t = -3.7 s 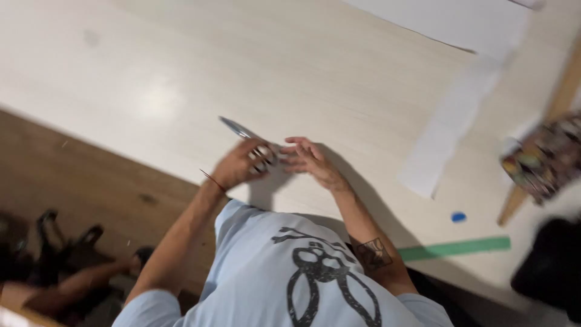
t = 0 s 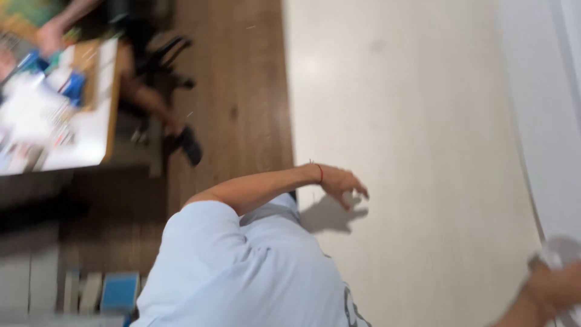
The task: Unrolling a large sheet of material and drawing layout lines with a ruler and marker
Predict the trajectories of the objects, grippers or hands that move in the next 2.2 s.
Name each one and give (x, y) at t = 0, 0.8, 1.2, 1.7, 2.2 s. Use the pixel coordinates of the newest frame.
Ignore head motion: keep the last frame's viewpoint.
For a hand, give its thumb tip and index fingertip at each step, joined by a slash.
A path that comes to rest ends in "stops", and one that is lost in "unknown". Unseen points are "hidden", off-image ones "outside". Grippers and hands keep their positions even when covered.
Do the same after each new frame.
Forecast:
roll of white sheet material: (549, 127) outside (551, 148) (490, 158) (446, 174)
left hand: (346, 211)/(365, 198) (505, 23)/(487, 38) (463, 35)/(447, 50) (404, 49)/(390, 59) (379, 48)/(359, 60)
right hand: (527, 258)/(564, 266) (529, 268)/(530, 262) (491, 267)/(497, 257) (431, 257)/(448, 256) (380, 258)/(382, 255)

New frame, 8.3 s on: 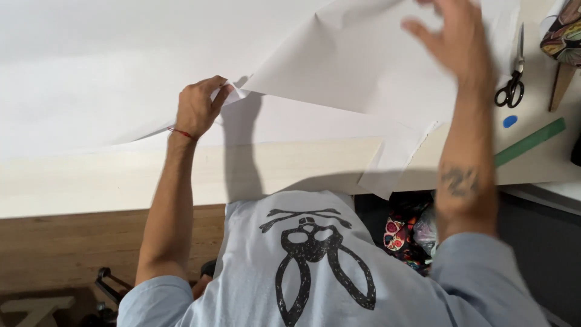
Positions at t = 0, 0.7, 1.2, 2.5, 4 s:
roll of white sheet material: (254, 59) (287, 57) (272, 28) (245, 24) (273, 9)
left hand: (231, 89)/(228, 88) (245, 116)/(245, 110) (222, 92)/(220, 92) outside (78, 119)/(45, 116)

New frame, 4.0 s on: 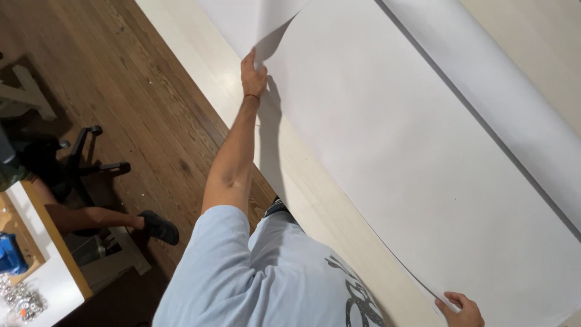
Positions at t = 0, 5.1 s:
roll of white sheet material: (427, 145) (405, 96)
left hand: (263, 65)/(254, 45) (371, 90)/(369, 61)

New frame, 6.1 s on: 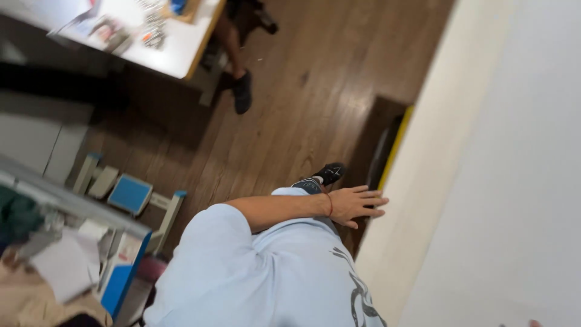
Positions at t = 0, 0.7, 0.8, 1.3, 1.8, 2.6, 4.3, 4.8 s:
black-handled scissors: hidden hidden hidden hidden outside outside hidden (429, 267)
roll of white sheet material: (522, 200) (522, 200) (522, 200) (522, 200) (522, 200) outside outside outside
left hand: (357, 228)/(385, 212) (321, 215)/(337, 202) (323, 214)/(341, 203) (305, 230)/(323, 238) (334, 275)/(343, 285) (381, 283)/(388, 292) (364, 263)/(379, 258) (361, 253)/(376, 244)

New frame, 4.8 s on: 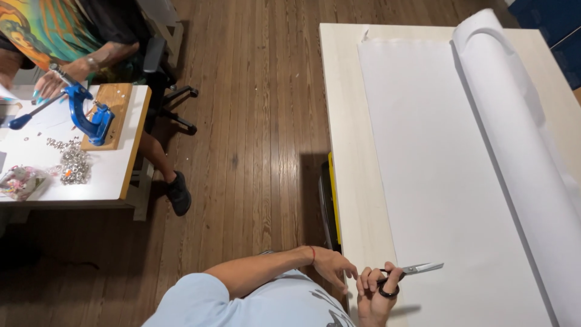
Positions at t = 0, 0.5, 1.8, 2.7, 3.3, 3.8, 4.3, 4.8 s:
black-handled scissors: (401, 273) (441, 300) outside (431, 300) outside outside outside outside
left hand: (347, 293)/(355, 279) (354, 304)/(365, 291) outside/(384, 316) outside/(425, 299) outside outside outside outside
right hand: (401, 269)/(384, 265) (442, 295)/(424, 289) outside (404, 290)/(397, 288) outside outside outside outside

